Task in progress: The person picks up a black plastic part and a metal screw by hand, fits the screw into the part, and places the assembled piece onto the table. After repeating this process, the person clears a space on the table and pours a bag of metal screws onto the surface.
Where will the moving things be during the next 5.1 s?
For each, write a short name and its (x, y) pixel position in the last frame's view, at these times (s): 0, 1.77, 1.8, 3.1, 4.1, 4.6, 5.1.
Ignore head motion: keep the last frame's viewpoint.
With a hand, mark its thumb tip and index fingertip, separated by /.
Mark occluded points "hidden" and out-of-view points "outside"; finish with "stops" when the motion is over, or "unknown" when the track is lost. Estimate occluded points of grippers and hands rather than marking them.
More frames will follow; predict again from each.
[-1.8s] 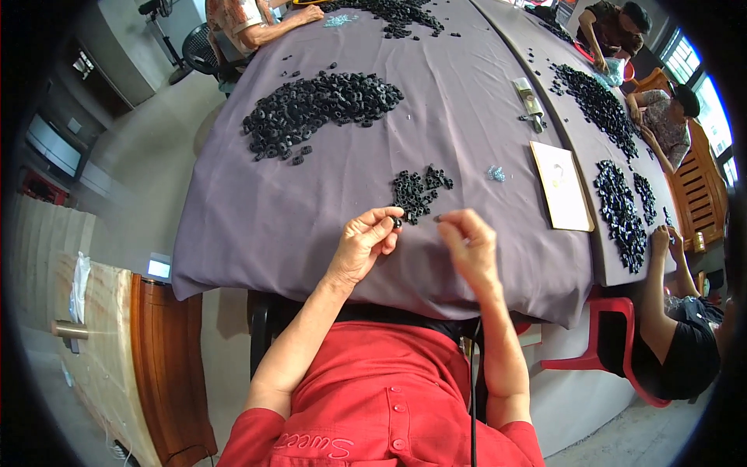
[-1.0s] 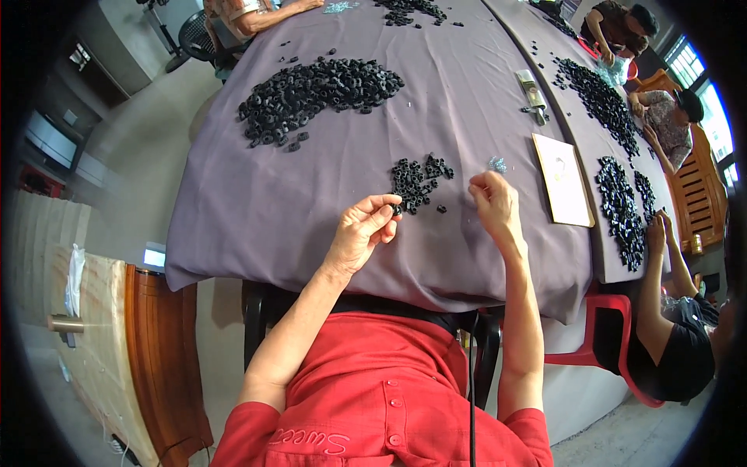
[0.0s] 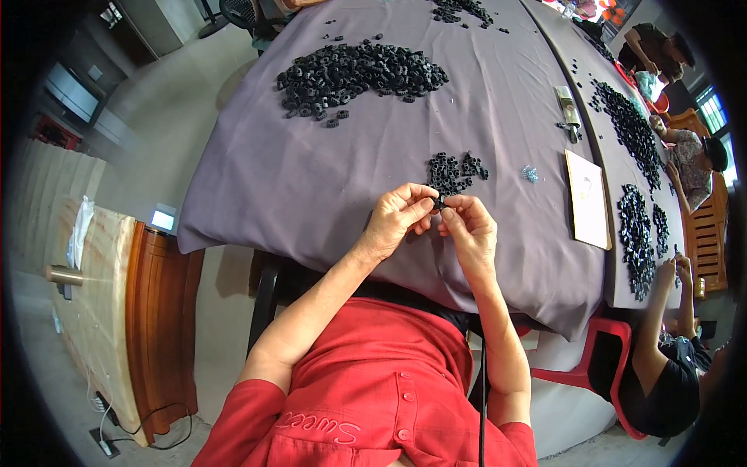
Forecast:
black oval plastic shell: (435, 203) (434, 212) (434, 211) (428, 218) (314, 177) stops
left hand: (430, 199)/(435, 196) (434, 206)/(440, 203) (434, 206)/(439, 202) (427, 205)/(428, 193) (320, 178)/(321, 165) stops
right hand: (445, 212)/(444, 203) (436, 220)/(441, 206) (434, 221)/(440, 205) (419, 234)/(430, 203) (430, 224)/(429, 214) stops

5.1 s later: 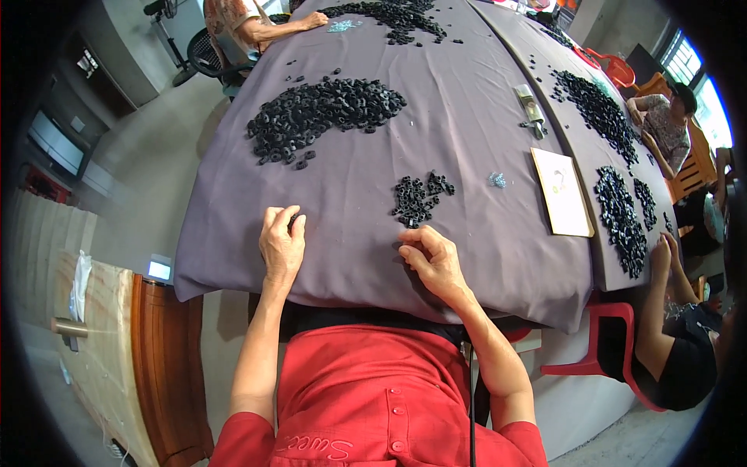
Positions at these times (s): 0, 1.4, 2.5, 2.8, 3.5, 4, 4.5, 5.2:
left hand: (301, 219)/(296, 209) (300, 217)/(297, 210) (250, 305)/(247, 298) (256, 305)/(248, 293) (301, 171)/(297, 162) (305, 170)/(304, 163) stops
right hand: (404, 250)/(404, 240) (403, 250)/(402, 239) (407, 246)/(406, 237) (411, 245)/(408, 237) (457, 195)/(454, 186) (462, 204)/(457, 197) (452, 208)/(449, 201) (502, 179)/(503, 176)

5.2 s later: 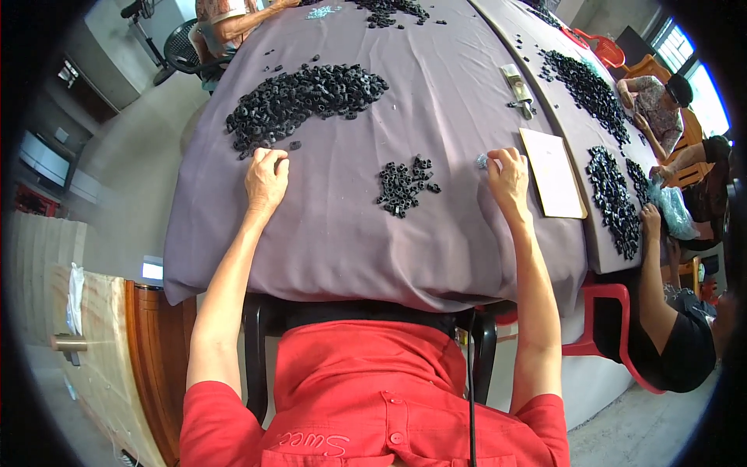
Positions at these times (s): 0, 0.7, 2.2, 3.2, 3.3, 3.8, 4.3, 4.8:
small pile of black plastic inserts: (404, 186) (404, 186) (404, 186) (404, 186) (404, 186) (414, 183) (431, 189) (430, 189)
small bunch of blue metal springs: (483, 161) hidden (487, 160) (512, 197) stops
left hand: (286, 162)/(283, 157) (287, 161)/(282, 158) (284, 162)/(281, 158) (308, 136)/(303, 132) (310, 137)/(305, 130) (419, 193)/(411, 156) (439, 209)/(442, 175) (438, 202)/(439, 190)
right hand: (491, 161)/(492, 158) (471, 161)/(465, 154) (460, 173)/(460, 167) (456, 202)/(456, 195) (458, 203)/(457, 196) (454, 205)/(454, 200) (463, 201)/(462, 195) (487, 174)/(486, 170)

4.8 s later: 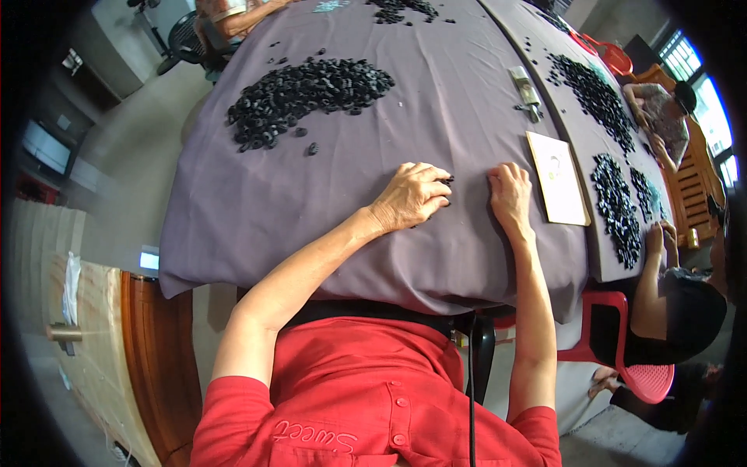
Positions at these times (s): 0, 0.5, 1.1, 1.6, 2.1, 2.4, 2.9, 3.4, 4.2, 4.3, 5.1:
small pile of black plastic inserts: (437, 190) (431, 194) (426, 192) (419, 190) (404, 202) (403, 201) (410, 207) (404, 208) (413, 209) stops
left hand: (445, 204)/(447, 191) (315, 149)/(315, 139) (322, 149)/(313, 126) (348, 159)/(347, 127) (346, 127)/(347, 109) (380, 130)/(388, 113) (357, 123)/(367, 112) (374, 158)/(385, 146) (397, 169)/(407, 158) (403, 181)/(413, 167) (409, 189)/(411, 182)
right hand: (495, 178)/(494, 174) (518, 203)/(517, 196) (414, 211)/(432, 174) (409, 193)/(423, 162) (384, 214)/(394, 185) (382, 215)/(390, 190) (388, 217)/(395, 194) (386, 214)/(396, 190) (421, 219)/(428, 196) (417, 221)/(427, 194) (415, 223)/(427, 192)

